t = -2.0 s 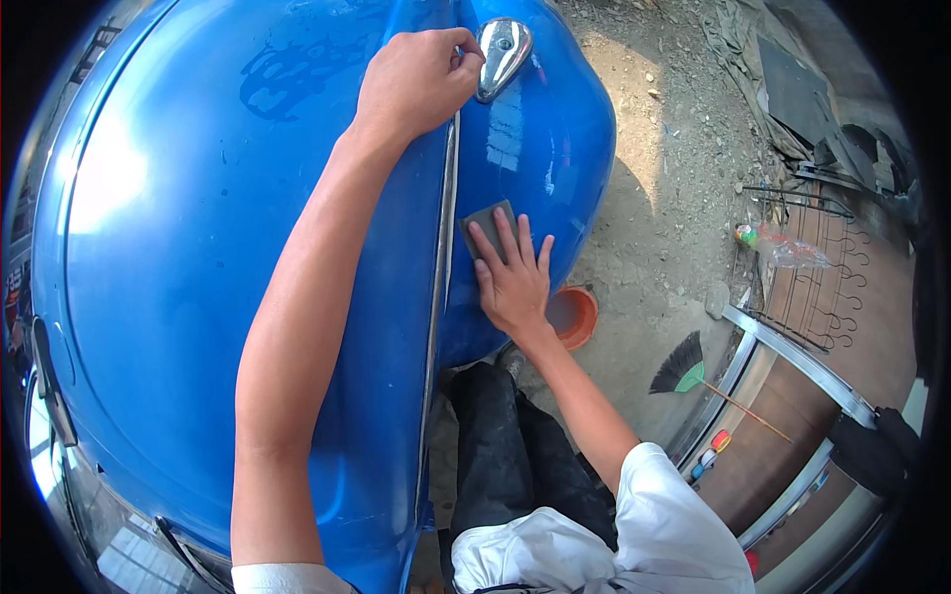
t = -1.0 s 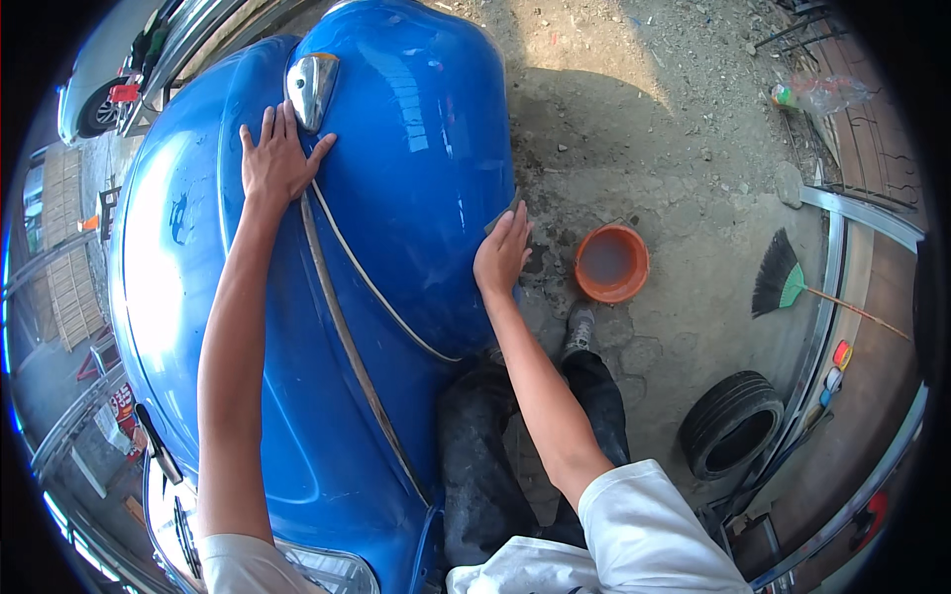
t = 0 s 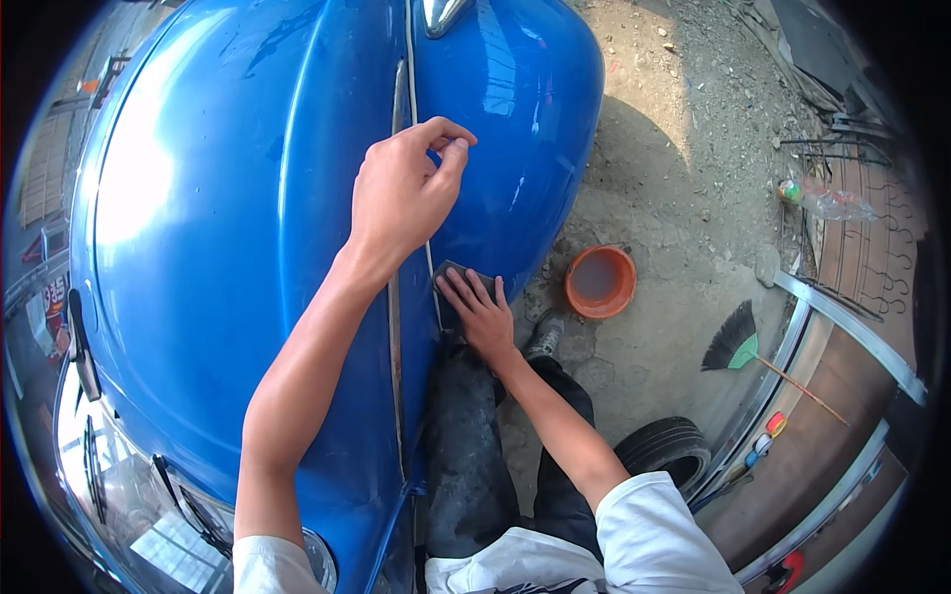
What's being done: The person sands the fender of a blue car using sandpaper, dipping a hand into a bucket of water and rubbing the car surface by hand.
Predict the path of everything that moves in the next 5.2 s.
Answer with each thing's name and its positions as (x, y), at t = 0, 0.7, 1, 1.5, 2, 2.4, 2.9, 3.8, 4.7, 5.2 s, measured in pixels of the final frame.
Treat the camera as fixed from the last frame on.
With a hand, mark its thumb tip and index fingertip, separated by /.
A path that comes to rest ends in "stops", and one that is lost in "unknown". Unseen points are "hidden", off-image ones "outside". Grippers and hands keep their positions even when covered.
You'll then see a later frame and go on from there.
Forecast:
gray sandpaper piece: (462, 284) (579, 178) (526, 196) (530, 167) (555, 79) (591, 72) (572, 89) (535, 123) (556, 158) (593, 159)
left hand: (457, 141)/(464, 138) (464, 181)/(464, 172) (460, 208)/(457, 193) (467, 210)/(460, 183) (488, 201)/(484, 185) (494, 200)/(487, 186) (496, 204)/(486, 184) (473, 213)/(463, 209) (471, 218)/(460, 212) (484, 206)/(478, 194)
right hand: (465, 305)/(440, 276) (569, 183)/(594, 162) (514, 225)/(525, 183) (517, 197)/(532, 155) (544, 85)/(570, 60) (579, 82)/(591, 56) (608, 104)/(623, 84) (516, 158)/(529, 117) (533, 179)/(564, 140) (583, 152)/(608, 135)

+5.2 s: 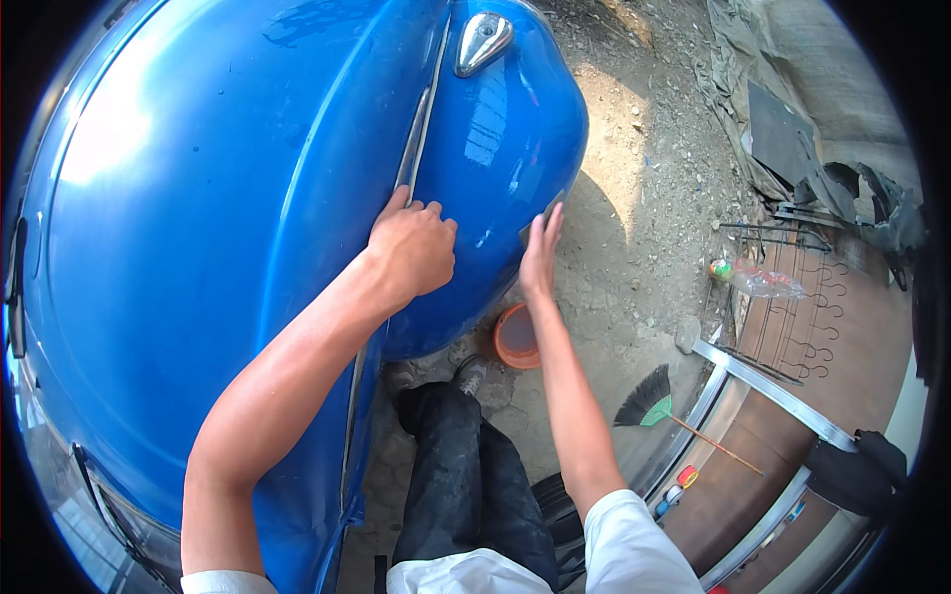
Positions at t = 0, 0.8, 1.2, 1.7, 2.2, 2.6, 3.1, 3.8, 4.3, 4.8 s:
gray sandpaper piece: (541, 220) (512, 193) (495, 178) (535, 131) (551, 103) (551, 130) (554, 112) (492, 67) (488, 26) (483, 34)
left hand: (441, 248)/(434, 236) (413, 270)/(406, 260) (413, 266)/(409, 259) (409, 267)/(411, 256) (406, 280)/(417, 255) (483, 94)/(490, 57) (479, 80)/(480, 58) (469, 84)/(459, 51) (480, 91)/(470, 56) (480, 92)/(471, 55)

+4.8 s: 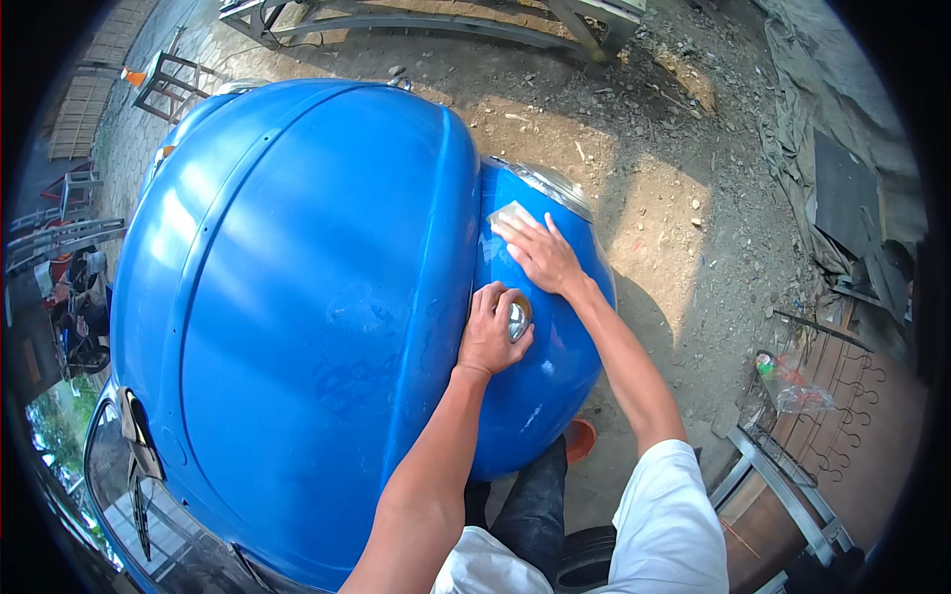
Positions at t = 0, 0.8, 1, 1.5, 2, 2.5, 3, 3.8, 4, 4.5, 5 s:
gray sandpaper piece: (534, 240) (524, 260) (574, 240) (594, 282) (598, 316) (569, 370) (583, 374) (612, 336) (573, 366) (576, 343) (579, 319)
left hand: (527, 327)/(518, 291) (526, 325)/(518, 290) (536, 326)/(528, 291) (534, 317)/(527, 285) (527, 311)/(520, 279) (528, 304)/(524, 274) unknown

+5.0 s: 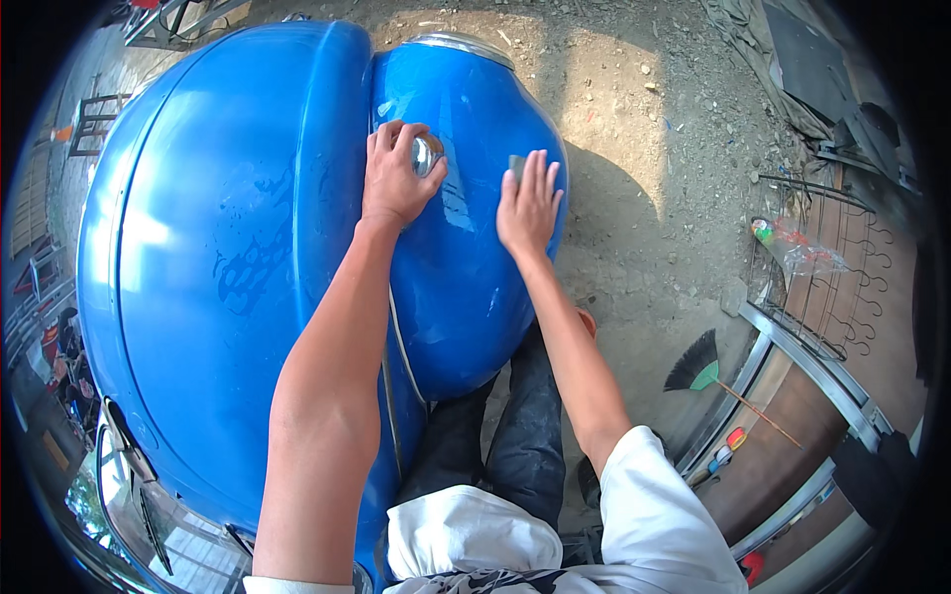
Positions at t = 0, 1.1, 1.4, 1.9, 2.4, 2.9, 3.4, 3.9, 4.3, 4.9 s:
gray sandpaper piece: (522, 171) (508, 233) (531, 183) (503, 210) (507, 219) hidden hidden hidden (530, 144) (540, 135)
right hand: (510, 174)/(539, 154) (491, 238)/(522, 208) (521, 184)/(548, 165) (489, 219)/(516, 189) (500, 227)/(520, 196) (563, 168)/(569, 159) unknown

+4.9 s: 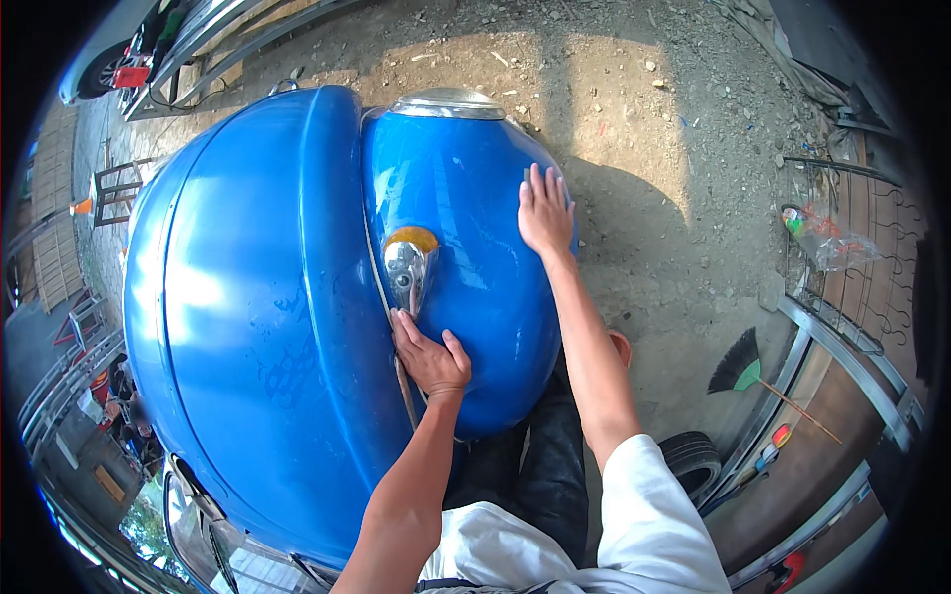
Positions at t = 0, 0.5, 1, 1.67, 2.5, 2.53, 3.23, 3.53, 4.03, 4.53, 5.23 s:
gray sandpaper piece: (535, 181) (527, 168) (525, 172) (494, 231) (528, 180) (527, 181) (496, 199) (490, 207) hidden hidden (482, 161)
right hand: (526, 185)/(537, 166) (513, 174)/(525, 155) (508, 176)/(525, 158) (481, 246)/(498, 213) (506, 194)/(525, 165) (499, 190)/(519, 161) (485, 216)/(490, 174) (479, 224)/(489, 181) (502, 150)/(519, 141) (515, 153)/(516, 141) (478, 186)/(466, 156)

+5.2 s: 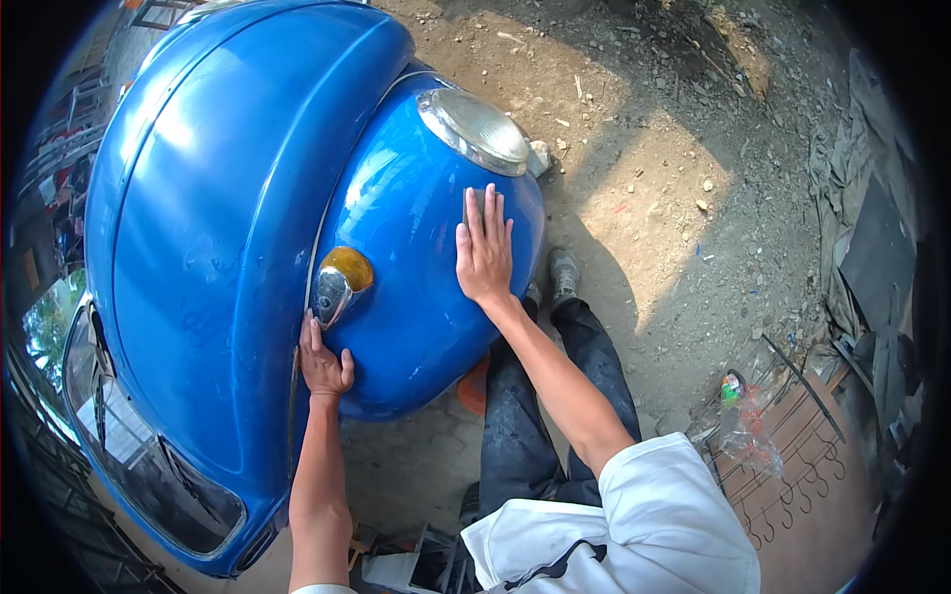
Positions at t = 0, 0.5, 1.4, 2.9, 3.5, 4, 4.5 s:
gray sandpaper piece: (477, 206) (425, 178) (412, 189) (423, 160) (423, 156) (422, 205) (397, 182)
left hand: (343, 347)/(310, 317) (367, 307)/(322, 290) (406, 307)/(356, 288) (412, 304)/(361, 284) (415, 301)/(364, 282) stops
right hand: (458, 229)/(467, 192) (409, 222)/(409, 183) (407, 195)/(397, 167) (410, 170)/(418, 133) (411, 162)/(419, 129) (417, 214)/(410, 176) (405, 207)/(388, 174)

